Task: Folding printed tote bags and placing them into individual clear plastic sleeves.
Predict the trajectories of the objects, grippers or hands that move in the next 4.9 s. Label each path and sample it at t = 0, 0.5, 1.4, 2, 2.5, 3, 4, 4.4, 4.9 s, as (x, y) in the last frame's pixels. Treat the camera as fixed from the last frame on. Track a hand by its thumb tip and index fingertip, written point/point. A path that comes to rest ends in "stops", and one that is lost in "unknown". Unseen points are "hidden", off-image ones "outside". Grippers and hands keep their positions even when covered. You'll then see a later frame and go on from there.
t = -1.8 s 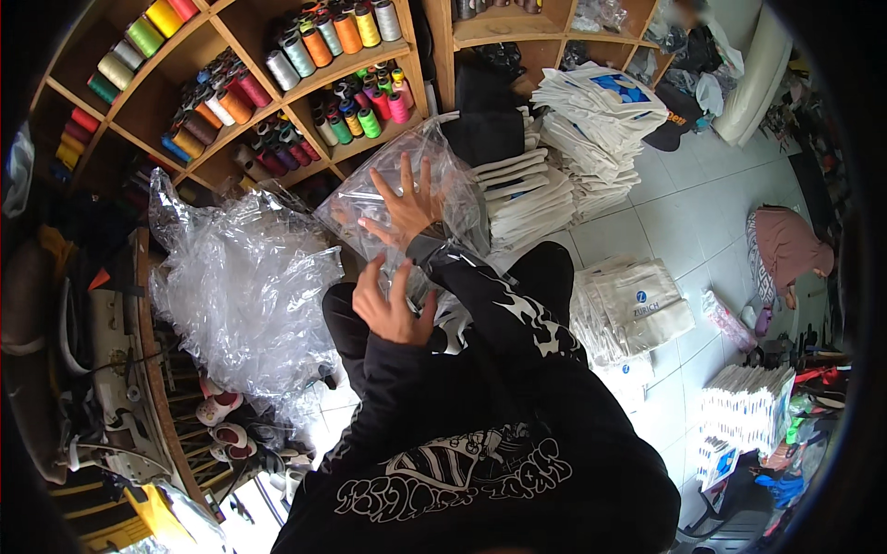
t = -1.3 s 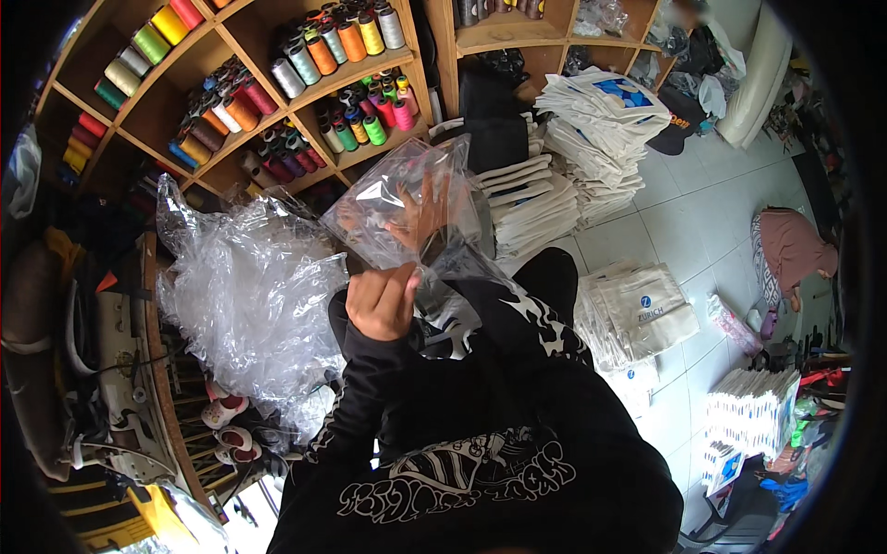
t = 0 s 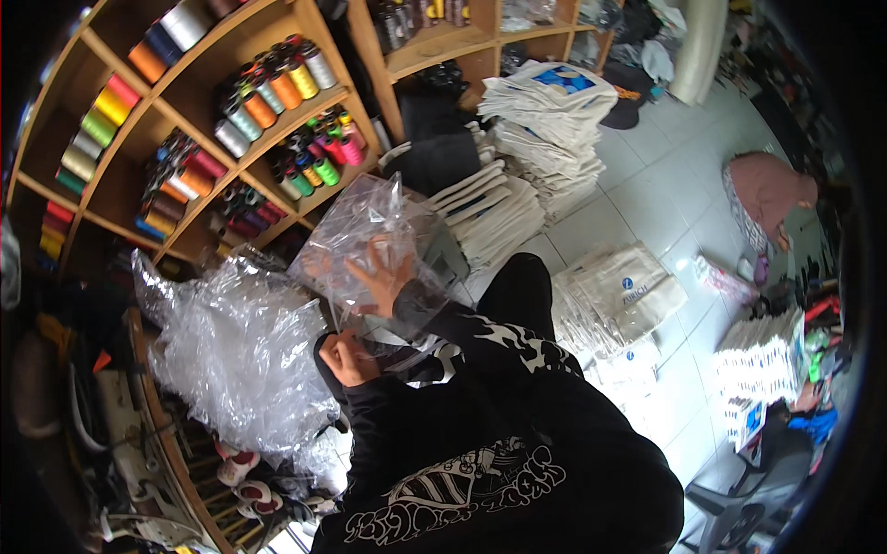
clear plastic sleeve: (371, 266) (380, 255) (372, 244) (367, 246) (366, 252) (372, 253) (377, 257) (369, 253) (368, 255)
cream tote bag with blue print: (552, 87) (552, 87) (574, 90) (585, 104) (555, 332) (558, 327) (530, 357) (527, 356) (497, 330)
left hand: (349, 345)/(350, 332) (302, 315)/(300, 303) (334, 328)/(329, 319) (366, 306)/(359, 307) (359, 292)/(353, 289) (371, 295)/(365, 294) (370, 300)/(364, 301) (378, 303)/(369, 290) (381, 304)/(374, 293)
right hand: (362, 314)/(351, 266) (535, 252)/(489, 230) (556, 110)/(551, 112) (640, 118)/(630, 110) (634, 363)/(627, 350) (607, 333)/(602, 336) (564, 375)/(570, 357) (539, 399)/(557, 361) (554, 347)/(541, 322)

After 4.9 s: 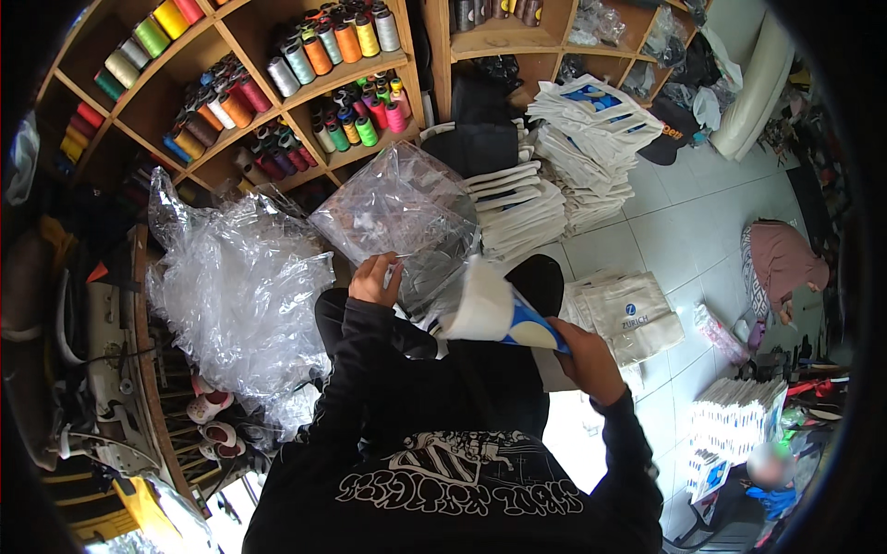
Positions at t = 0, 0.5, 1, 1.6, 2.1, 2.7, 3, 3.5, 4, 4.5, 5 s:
clear plastic sleeve: (398, 219) (392, 214) (389, 213) (385, 207) (389, 208) (505, 257) (512, 264) (512, 274) (523, 276) (529, 284) (529, 287)
cream tote bag with blue print: (510, 319) (498, 266) (460, 276) (447, 265) (454, 276) (513, 320) (516, 321) (515, 324) (520, 325) (525, 329) (525, 330)
left hand: (399, 269)/(395, 257) (394, 272)/(395, 257) (399, 259)/(402, 243) (397, 292)/(364, 267) (411, 263)/(407, 244) (492, 280)/(489, 273) (488, 285)/(485, 281) (464, 295)/(453, 294) (460, 289)/(460, 292) (463, 299)/(465, 302) (468, 319)/(467, 318)
right hand: (557, 349)/(552, 321) (517, 268)/(515, 252) (479, 280)/(481, 263) (471, 275)/(479, 263) (483, 306)/(490, 277) (555, 341)/(549, 325) (577, 296)/(569, 300) (569, 299)/(562, 304) (581, 305)/(583, 306) (588, 322)/(591, 326) (584, 342)/(582, 339)

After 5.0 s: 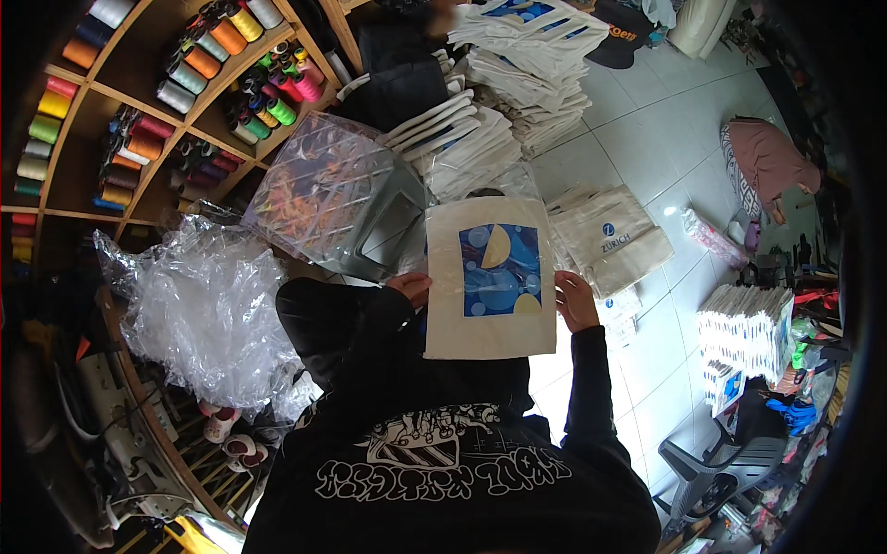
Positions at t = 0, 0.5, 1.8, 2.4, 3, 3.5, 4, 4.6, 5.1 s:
clear plastic sleeve: (485, 229) (486, 230) (495, 257) (501, 263) (498, 270) (494, 273) stops
cream tote bag with blue print: (491, 277) (492, 280) (489, 306) (493, 309) (493, 307) (490, 306) stops
left hand: (427, 278)/(428, 276) (426, 291)/(424, 286) (417, 317)/(419, 308) (418, 315)/(420, 307) (417, 322)/(419, 311) (422, 332)/(421, 318) (417, 326)/(411, 321) (409, 348)/(409, 342) (411, 349)/(409, 344)
right hand: (559, 278)/(556, 275) (559, 293)/(558, 296) (551, 324)/(550, 327) (558, 334)/(563, 337) (556, 355)/(559, 355) (551, 355)/(553, 354) (550, 354)/(552, 354) (538, 364)/(544, 356) (534, 363)/(539, 358)

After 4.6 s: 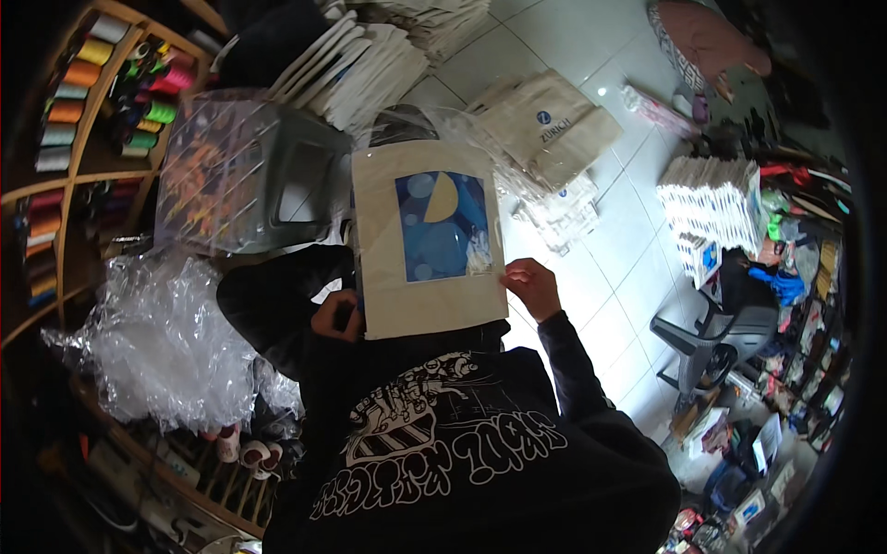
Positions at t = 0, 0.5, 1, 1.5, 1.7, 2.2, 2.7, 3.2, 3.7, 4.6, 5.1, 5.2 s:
clear plastic sleeve: (427, 201) (426, 201) (441, 227) (445, 255) (442, 311) (433, 281) (464, 187) (497, 174) (315, 139) (95, 171) (160, 207) (130, 184)
cream tote bag with blue print: (430, 235) (428, 236) (443, 244) (448, 245) (451, 290) (438, 263) (464, 187) (497, 174) (308, 147) (93, 168) (160, 207) (128, 181)
left hand: (359, 306)/(357, 301) (361, 307)/(358, 301) (362, 321)/(357, 317) (332, 333)/(327, 331) (261, 343)/(251, 339) (220, 295)/(213, 283) (304, 171)/(284, 114) (417, 112)/(423, 115) (199, 190)/(206, 165) (65, 269)/(66, 234) (79, 249)/(91, 231) (68, 247)/(71, 228)
right hand: (504, 280)/(508, 270) (499, 281)/(503, 274) (515, 317)/(518, 312) (565, 320)/(571, 316) (642, 291)/(649, 295) (623, 244)/(624, 247) (659, 218)/(627, 217) (635, 206)/(603, 197) (629, 317)/(605, 141) outside (183, 11)/(183, 20) (159, 7)/(161, 11)

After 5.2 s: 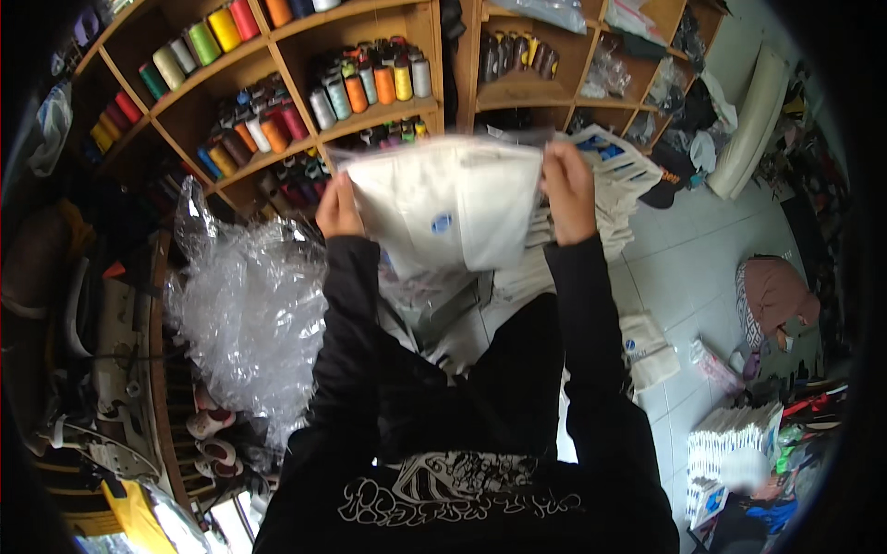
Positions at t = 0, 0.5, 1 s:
clear plastic sleeve: (443, 208) (413, 145) (426, 256)
cream tote bag with blue print: (443, 205) (413, 145) (426, 248)
left hand: (340, 177)/(348, 171) (321, 149)/(320, 140) (361, 326)/(359, 318)
right hand: (541, 152)/(539, 154) (501, 131)/(498, 129) (495, 308)/(497, 301)

